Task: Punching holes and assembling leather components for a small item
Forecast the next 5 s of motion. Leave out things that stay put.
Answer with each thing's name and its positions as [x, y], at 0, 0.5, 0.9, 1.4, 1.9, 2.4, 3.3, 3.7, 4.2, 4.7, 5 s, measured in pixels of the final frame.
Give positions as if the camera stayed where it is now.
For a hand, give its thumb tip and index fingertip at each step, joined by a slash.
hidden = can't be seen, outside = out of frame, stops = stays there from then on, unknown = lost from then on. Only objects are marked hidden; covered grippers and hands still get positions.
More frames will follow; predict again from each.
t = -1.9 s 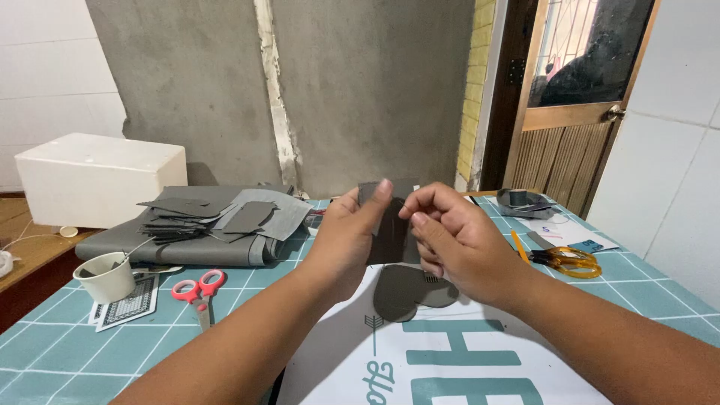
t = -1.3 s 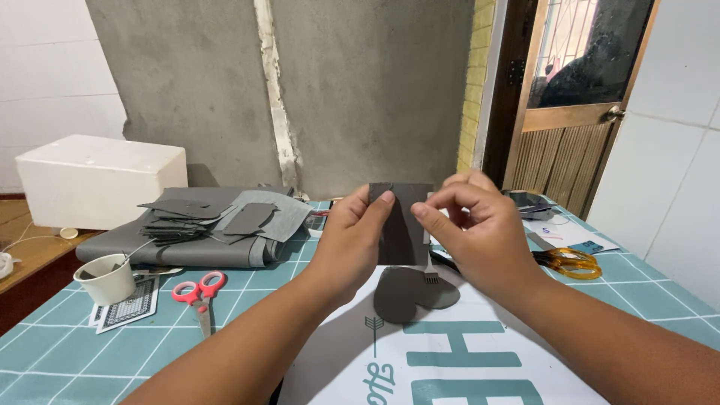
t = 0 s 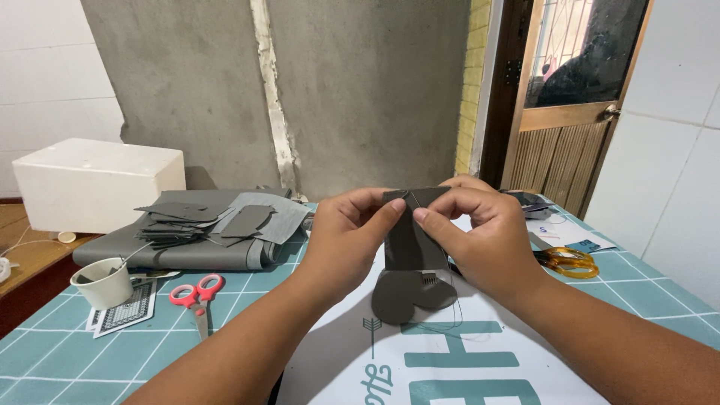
gray rectangular leather wallet piece: [411, 230] [408, 225] [407, 221] [407, 226] [407, 224] [411, 195] [416, 185] [404, 223] [412, 232] stops
left hand: [404, 204]/[414, 202] [400, 201]/[408, 191] [394, 199]/[398, 186] [395, 207]/[392, 189] [398, 208]/[400, 195] [390, 196]/[407, 204] [395, 198]/[406, 200] [397, 201]/[396, 190] [396, 205]/[400, 197] stops

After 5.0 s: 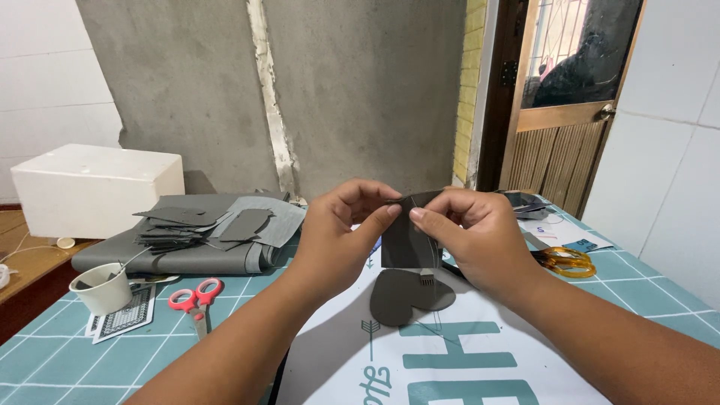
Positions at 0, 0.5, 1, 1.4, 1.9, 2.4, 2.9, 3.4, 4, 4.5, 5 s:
gray rectangular leather wallet piece: [406, 230] [405, 232] [402, 231] [406, 234] [400, 229] [402, 230] [401, 231] [414, 202] [406, 198] [408, 209] [408, 226]
sewing needle with thread: [413, 202] [411, 205] [413, 205] [412, 205] [411, 205] [411, 203] [411, 205] [411, 209] [409, 216] [413, 218] [415, 211]
left hand: [393, 209]/[399, 197] [394, 209]/[398, 200] [392, 209]/[401, 200] [394, 208]/[399, 201] [389, 208]/[398, 198] [389, 207]/[396, 198] [391, 208]/[397, 199] [382, 197]/[402, 204] [390, 197]/[389, 220] [393, 205]/[399, 196] [401, 209]/[404, 203]

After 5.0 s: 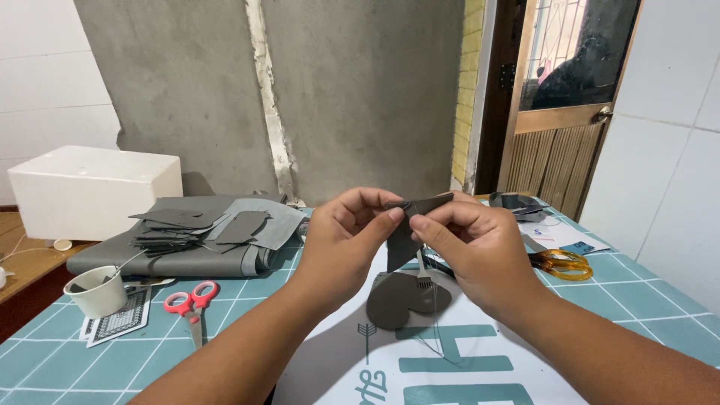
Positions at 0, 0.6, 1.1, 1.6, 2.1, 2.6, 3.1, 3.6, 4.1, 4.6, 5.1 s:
gray rectangular leather wallet piece: [405, 228] [406, 229] [407, 223] [404, 224] [402, 233] [403, 233] [407, 215] [386, 189] [380, 196] [381, 194] [340, 181]
sewing needle with thread: [412, 214] [415, 211] [414, 216] [417, 215] [417, 210] [414, 211] [412, 212] [429, 212] [426, 206] [425, 200] [466, 172]
left hand: [398, 212]/[401, 205] [400, 215]/[405, 210] [391, 218]/[403, 220] [394, 214]/[399, 210] [394, 214]/[401, 204] [397, 216]/[402, 205] [376, 187]/[382, 206] [396, 216]/[377, 182] [393, 210]/[387, 196] [391, 207]/[393, 202] [350, 194]/[350, 193]
right hand: [415, 221]/[416, 240] [418, 217]/[417, 238] [413, 223]/[417, 243] [418, 229]/[423, 243] [420, 225]/[421, 245] [421, 234]/[424, 250] [411, 229]/[412, 232] [418, 221]/[416, 217] [418, 221]/[417, 221] [419, 221]/[426, 200] [480, 165]/[480, 170]

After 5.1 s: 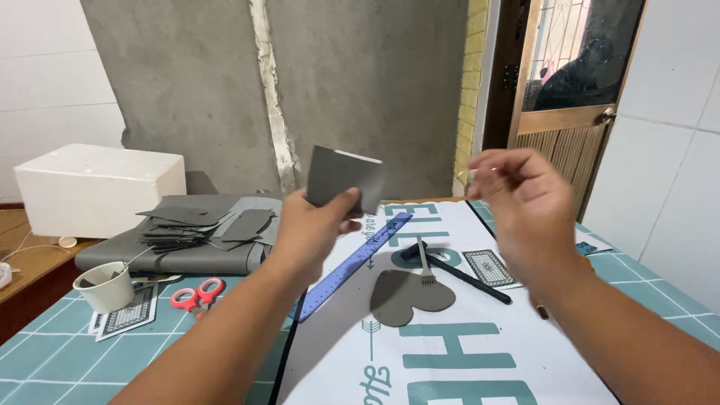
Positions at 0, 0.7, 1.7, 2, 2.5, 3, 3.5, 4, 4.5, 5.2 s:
gray rectangular leather wallet piece: [343, 180] [266, 174] [261, 164] [255, 166] [274, 164] [365, 180] [375, 187] [376, 187] [380, 192] [373, 187]
sewing needle with thread: [469, 171] [548, 149] [556, 154] [547, 155] [532, 158] [426, 206] [420, 217] [419, 218] [420, 218] [454, 192]
left hand: [354, 192]/[353, 192] [275, 181]/[267, 186] [286, 178]/[271, 173] [280, 178]/[262, 173] [290, 176]/[277, 172] [383, 196]/[376, 190] [397, 199]/[390, 190] [396, 203]/[391, 193] [395, 208]/[392, 197] [383, 200]/[382, 195]
right hand: [483, 164]/[484, 169] [568, 135]/[563, 138] [563, 144]/[566, 158] [557, 143]/[555, 148] [537, 157]/[534, 152] [431, 208]/[428, 216] [427, 218]/[422, 219] [426, 222]/[421, 221] [427, 223]/[421, 222] [459, 183]/[446, 200]

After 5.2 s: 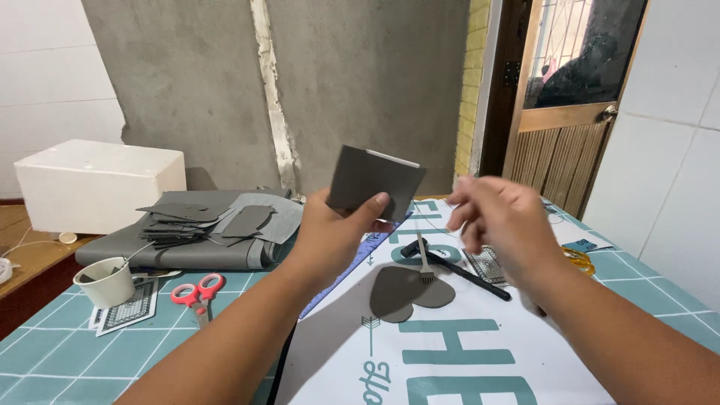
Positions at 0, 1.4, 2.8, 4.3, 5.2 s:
gray rectangular leather wallet piece: [375, 183] [337, 167] [319, 170] [355, 177] [394, 191]
sewing needle with thread: [456, 189] [503, 148] [552, 158] [514, 167] hidden
left hand: [384, 196]/[383, 191] [349, 181]/[342, 169] [327, 184]/[327, 186] [368, 197]/[371, 188] [412, 237]/[426, 213]
right hand: [461, 180]/[448, 196] [537, 145]/[540, 152] [601, 159]/[603, 153] [551, 150]/[542, 151] [425, 211]/[422, 211]

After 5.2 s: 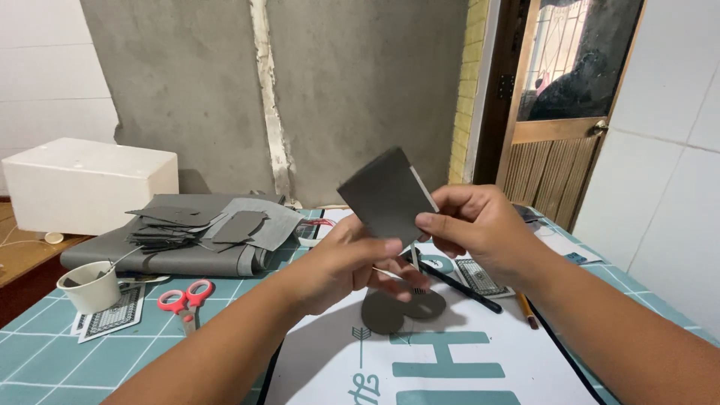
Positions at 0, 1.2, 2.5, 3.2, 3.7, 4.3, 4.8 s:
gray rectangular leather wallet piece: [388, 200] [396, 237] [381, 265] [386, 286] [388, 287] [398, 286] [399, 286]
metal pronged stitching chisel: [416, 268] [416, 268] [416, 268] [416, 268] [418, 255] [431, 248] [413, 266]
left hand: [405, 248]/[419, 224] [366, 223]/[368, 204] [369, 282]/[359, 232] [383, 311]/[361, 306] [383, 309]/[380, 298] [389, 307]/[400, 295] [385, 314]/[401, 316]
right hand: [418, 221]/[416, 221] [409, 259]/[410, 262] [422, 262]/[416, 270] [435, 328]/[427, 306] [430, 275]/[444, 286] [430, 246]/[430, 262] [411, 284]/[419, 294]

